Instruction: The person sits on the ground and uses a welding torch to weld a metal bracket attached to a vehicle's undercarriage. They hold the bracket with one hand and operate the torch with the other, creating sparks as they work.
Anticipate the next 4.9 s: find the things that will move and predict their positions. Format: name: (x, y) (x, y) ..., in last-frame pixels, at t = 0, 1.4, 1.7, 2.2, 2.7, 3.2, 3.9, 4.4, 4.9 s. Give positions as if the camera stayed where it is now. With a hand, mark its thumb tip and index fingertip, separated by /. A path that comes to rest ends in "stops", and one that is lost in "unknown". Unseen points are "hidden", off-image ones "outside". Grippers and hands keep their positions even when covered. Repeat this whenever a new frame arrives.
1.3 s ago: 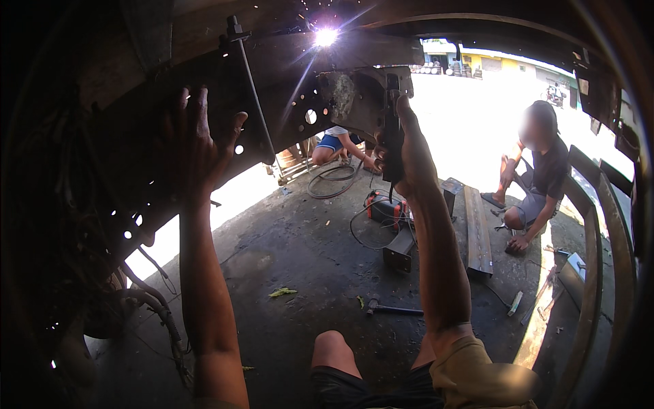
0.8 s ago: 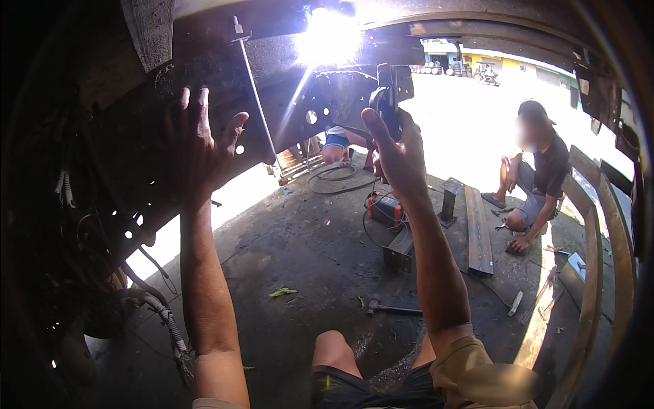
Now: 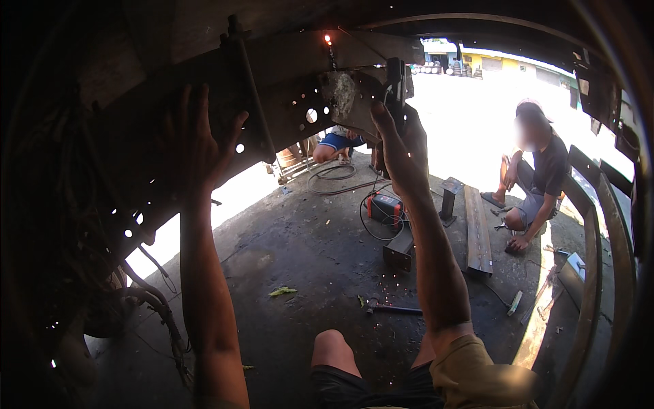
black welding electrode holder with rod: (393, 104) (385, 104) (389, 101) (383, 100) (381, 100) (383, 100) (382, 100) (381, 97) (378, 95)
right hand: (372, 107)/(378, 114) (361, 108)/(372, 113) (365, 105)/(373, 110) (360, 104)/(372, 106) (359, 105)/(373, 105) (357, 104)/(374, 105) (356, 104)/(372, 104) (357, 100)/(372, 105) (356, 98)/(371, 100)

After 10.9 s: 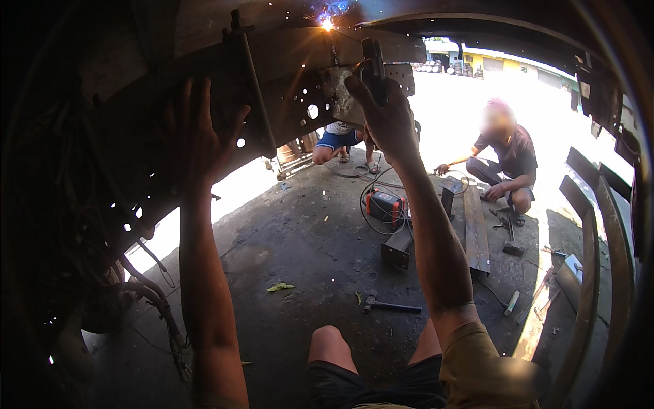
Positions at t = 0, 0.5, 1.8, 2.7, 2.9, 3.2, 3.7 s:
black welding electrode holder with rod: (374, 82) (374, 81) (449, 262) (380, 319) (363, 322) (346, 332) (332, 340)
right hand: (348, 84)/(366, 88) (348, 84)/(367, 88) (445, 261)/(445, 259) (377, 322)/(385, 314) (370, 331)/(372, 318) (353, 340)/(350, 328) (337, 347)/(333, 339)

